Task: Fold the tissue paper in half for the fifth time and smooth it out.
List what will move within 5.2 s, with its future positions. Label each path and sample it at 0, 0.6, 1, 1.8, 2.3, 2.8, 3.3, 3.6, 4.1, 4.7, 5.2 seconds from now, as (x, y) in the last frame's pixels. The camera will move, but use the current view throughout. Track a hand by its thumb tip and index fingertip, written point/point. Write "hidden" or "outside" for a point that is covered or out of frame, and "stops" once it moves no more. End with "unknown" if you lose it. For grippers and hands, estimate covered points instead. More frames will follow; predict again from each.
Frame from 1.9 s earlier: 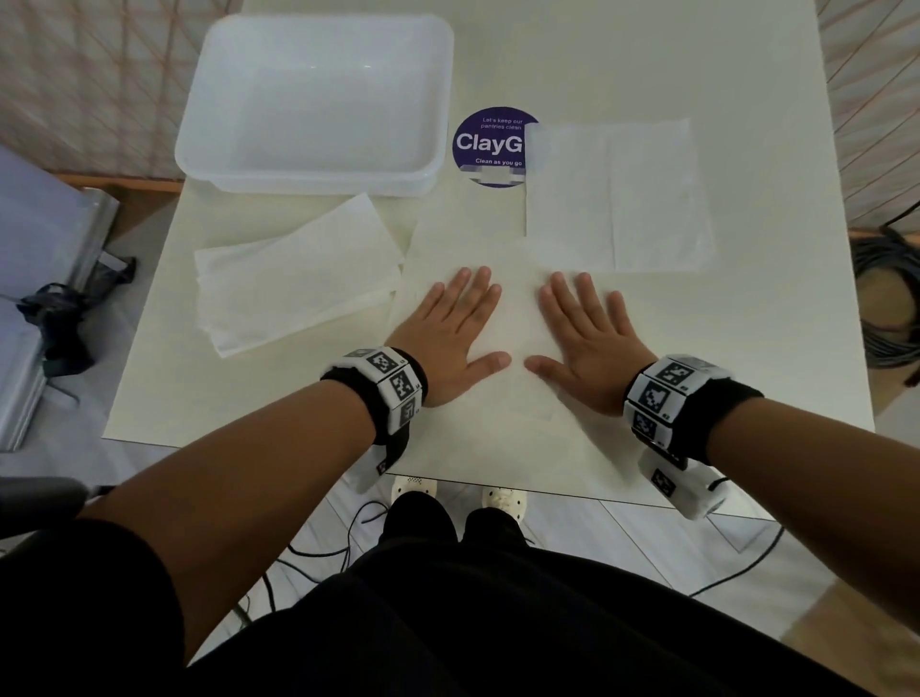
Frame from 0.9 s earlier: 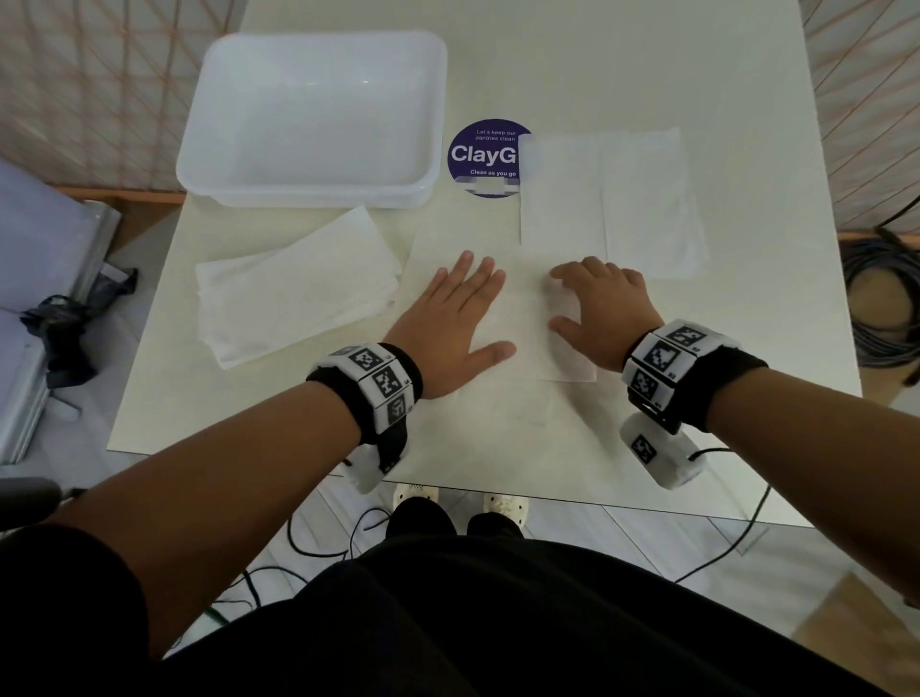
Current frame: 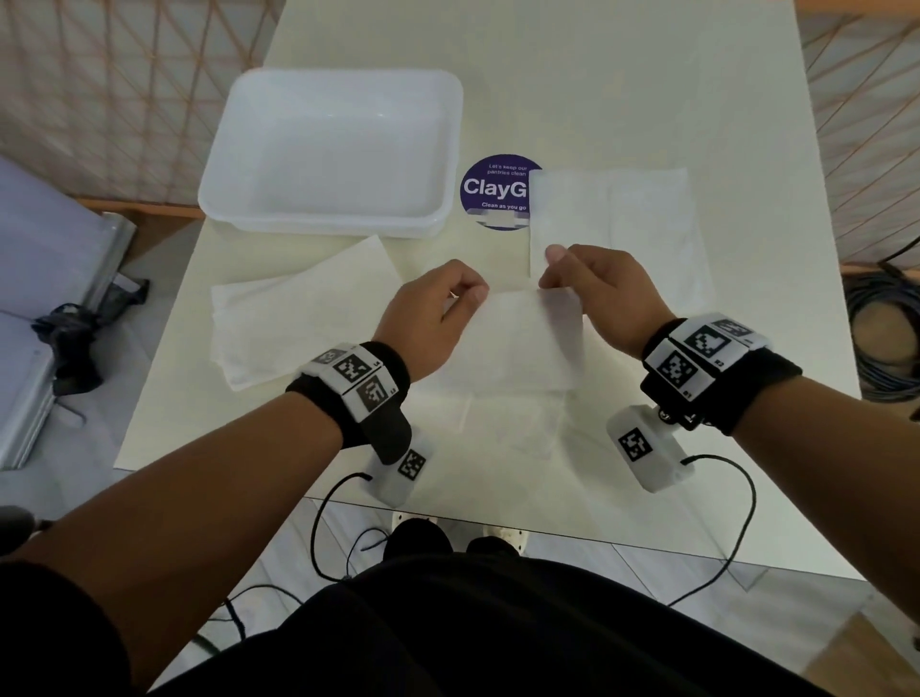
white tissue sheet: (496, 342) (326, 308) (331, 301) (306, 305) (306, 305) (306, 305) (306, 305) (306, 305) (306, 305) hidden hidden
white tissue sheet: (517, 410) (517, 410) (450, 346) (499, 319) (540, 334) (530, 364) (526, 357) (526, 357) (530, 355) (406, 311) (321, 301)
white tissue sheet: (615, 230) (615, 230) (615, 230) (615, 230) (615, 230) (615, 230) (615, 230) (615, 230) (615, 230) (615, 230) (596, 272)
left hand: (477, 287)/(479, 292) (307, 266)/(303, 269) (303, 267)/(297, 266) (459, 321)/(435, 268) (474, 331)/(480, 321) (500, 352)/(508, 307) (506, 387)/(490, 308) (507, 393)/(481, 303) (523, 331)/(518, 283) (399, 291)/(389, 297) (326, 285)/(317, 281)
right hand: (547, 251)/(548, 292) (476, 309)/(480, 272) (477, 300)/(492, 278) (539, 271)/(556, 280) (610, 334)/(596, 331) (566, 346)/(544, 321) (545, 404)/(571, 333) (547, 393)/(576, 328) (562, 329)/(559, 326) (535, 316)/(545, 278) (542, 307)/(527, 277)

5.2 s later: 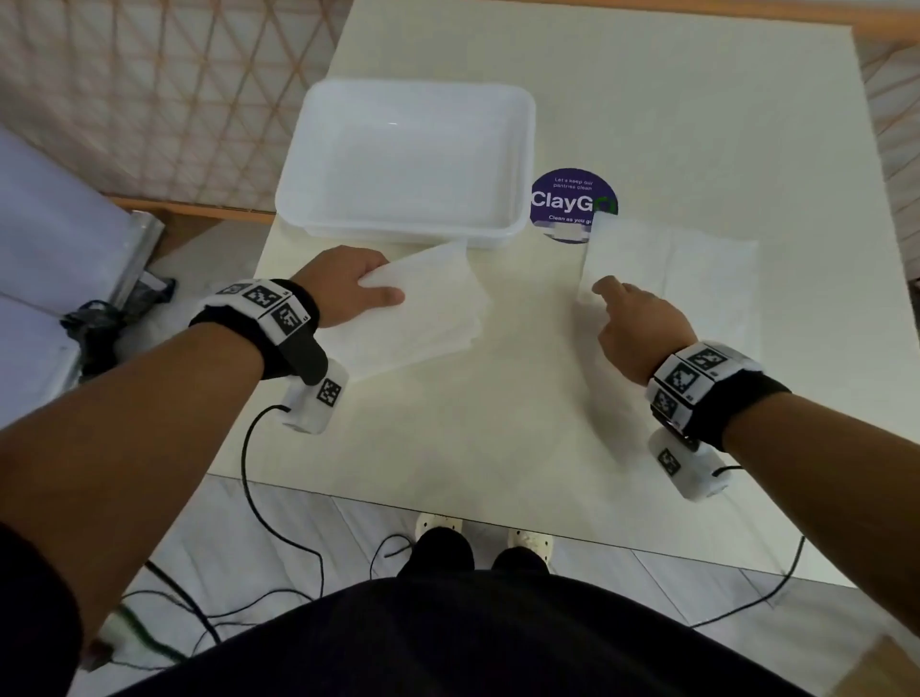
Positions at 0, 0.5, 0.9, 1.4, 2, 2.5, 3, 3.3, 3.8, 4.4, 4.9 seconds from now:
white tissue sheet: (402, 309) (405, 306) (382, 312) stops
white tissue sheet: (671, 287) (561, 356) (562, 372) (587, 397) (607, 371) (615, 391) (609, 390) (607, 389) (607, 389) (611, 384) (570, 349)
left hand: (406, 293)/(394, 288) (394, 309)/(386, 266) (495, 367)/(475, 361) (520, 394)/(496, 338) (551, 290)/(545, 288) (553, 410)/(557, 382) (597, 372)/(610, 330) (602, 401)/(605, 342) (573, 411)/(553, 331) (610, 377)/(590, 307) (565, 305)/(556, 310)
right hand: (618, 321)/(600, 290) (492, 401)/(484, 365) (573, 320)/(574, 299) (607, 360)/(631, 299) (673, 333)/(667, 340) (738, 352)/(707, 323) (628, 372)/(617, 331) (613, 402)/(623, 342) (635, 417)/(664, 346) (660, 349)/(658, 347) (679, 256)/(631, 300)

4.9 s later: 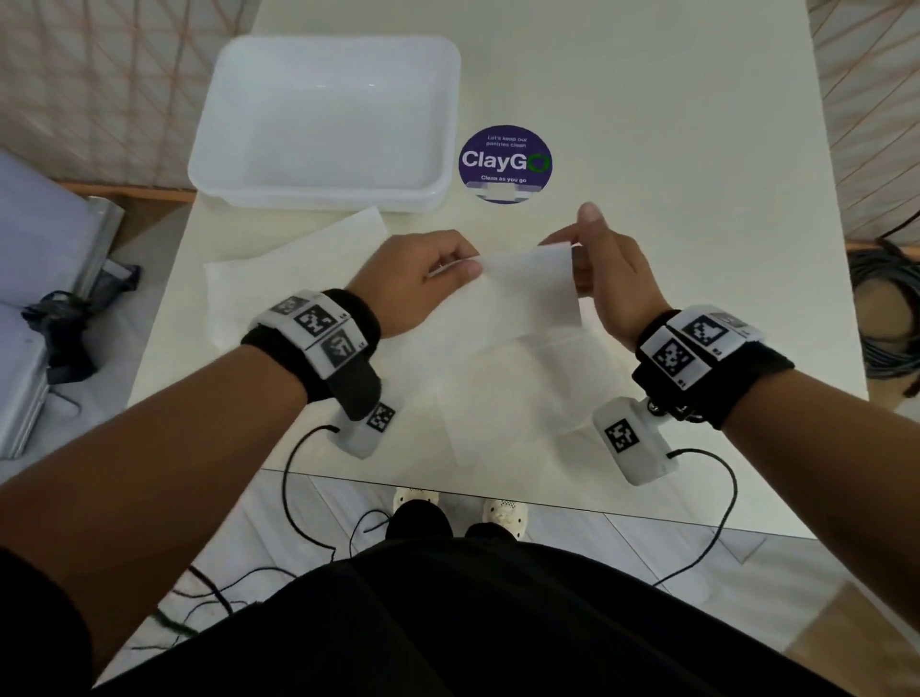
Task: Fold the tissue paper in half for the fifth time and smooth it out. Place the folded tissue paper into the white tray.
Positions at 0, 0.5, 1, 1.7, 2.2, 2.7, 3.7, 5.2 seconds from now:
white tissue sheet: (489, 309) (321, 273) (335, 280) (301, 278) stops
white tissue sheet: (517, 385) (517, 385) (469, 336) (479, 335) (517, 349) (506, 354) (532, 382) (496, 368)
left hand: (475, 263)/(471, 269) (314, 225)/(313, 232) (312, 246)/(304, 235) (408, 274)/(397, 226) (464, 322)/(454, 304) (418, 315)/(451, 299) (508, 417)/(504, 328) (476, 327)/(470, 332)
right hand: (583, 204)/(544, 255) (482, 279)/(471, 233) (481, 279)/(482, 257) (495, 267)/(498, 262) (545, 273)/(539, 262) (530, 381)/(521, 375) (541, 419)/(571, 339) (540, 338)/(554, 325)

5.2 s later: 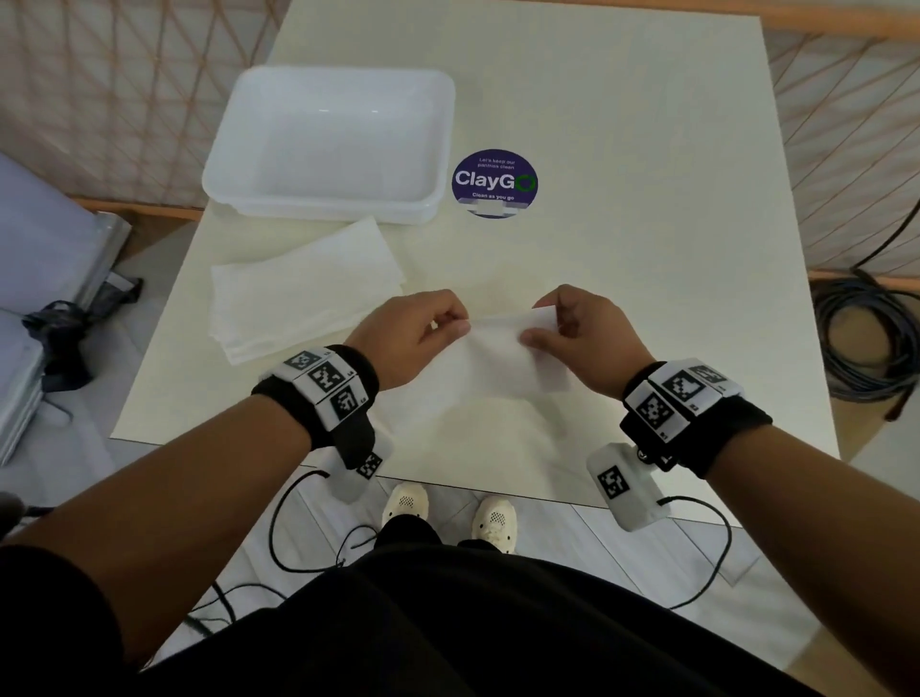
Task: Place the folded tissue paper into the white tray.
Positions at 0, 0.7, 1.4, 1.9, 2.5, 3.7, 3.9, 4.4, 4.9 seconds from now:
white tissue sheet: (482, 362) (312, 284) hidden hidden hidden hidden hidden hidden hidden
stack of folded white tissues: (305, 293) (305, 293) (293, 295) (280, 305) (251, 286) (205, 174) (183, 141) (181, 82) (236, 103)
left hand: (463, 323)/(457, 328) (304, 239)/(302, 244) (306, 298)/(290, 252) (302, 307)/(284, 276) (277, 289)/(279, 286) (176, 151)/(187, 147) (180, 117)/(199, 112) (147, 34)/(231, 76) (244, 97)/(247, 83)
right hand: (522, 334)/(535, 323) (344, 250)/(405, 241) (326, 276)/(377, 251) (313, 283)/(342, 266) (297, 254)/(300, 232) (260, 192)/(279, 167) (221, 161)/(252, 157) (221, 59)/(255, 64) (274, 85)/(284, 71)

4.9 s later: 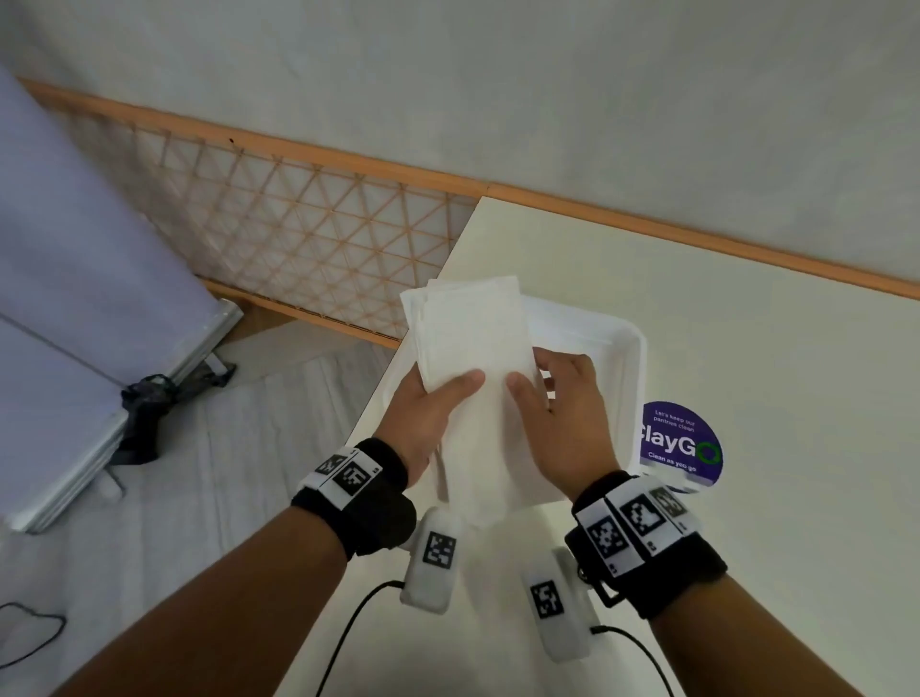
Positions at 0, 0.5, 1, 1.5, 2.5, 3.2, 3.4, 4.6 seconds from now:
stack of folded white tissues: (482, 395) (470, 404) (433, 386) (364, 354) (368, 348) (434, 359) (441, 359) (447, 358)
folded white tissue: hidden hidden hidden (473, 335) (471, 365) hidden hidden (500, 358)
left hand: (480, 374)/(479, 351) (464, 378)/(459, 358) (429, 353)/(432, 337) (362, 336)/(363, 318) (363, 330)/(365, 312) (434, 333)/(434, 318) (436, 330)/(440, 319) (441, 343)/(439, 322)
right hand: (514, 371)/(519, 349) (488, 378)/(500, 372) (444, 355)/(459, 369) (478, 316)/(487, 315) (467, 340)/(508, 324) (459, 339)/(472, 327) (460, 338)/(481, 335) (578, 387)/(578, 387)

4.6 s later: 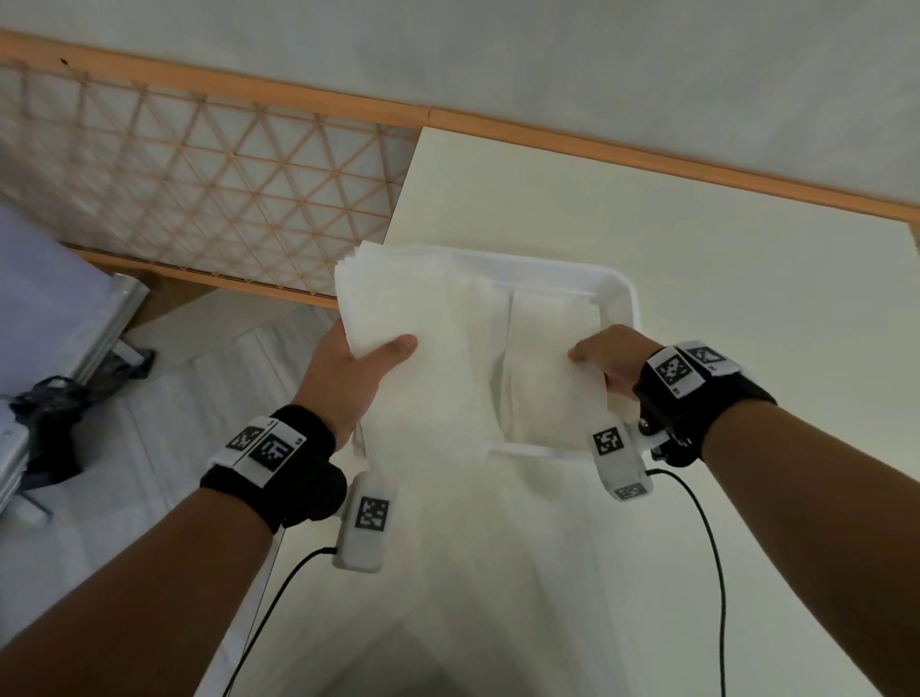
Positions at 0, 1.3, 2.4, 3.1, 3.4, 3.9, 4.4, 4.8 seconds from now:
stack of folded white tissues: (420, 356) (427, 368) (408, 353) (343, 354) (303, 358) (321, 362) (320, 360) (327, 351)
folded white tissue: (551, 368) (547, 364) (522, 310) stops
left hand: (410, 339)/(403, 311) (427, 343)/(418, 314) (401, 320)/(398, 299) (347, 331)/(341, 308) (294, 331)/(287, 306) (313, 336)/(306, 312) (313, 336)/(307, 309) (319, 327)/(314, 299)
right hand: (566, 359)/(566, 359) (550, 377)/(606, 362) (440, 329)/(456, 321) (461, 323)/(463, 319) (462, 345)/(469, 344) (478, 327)/(480, 336) (487, 312)/(485, 327) (455, 320)/(480, 342)

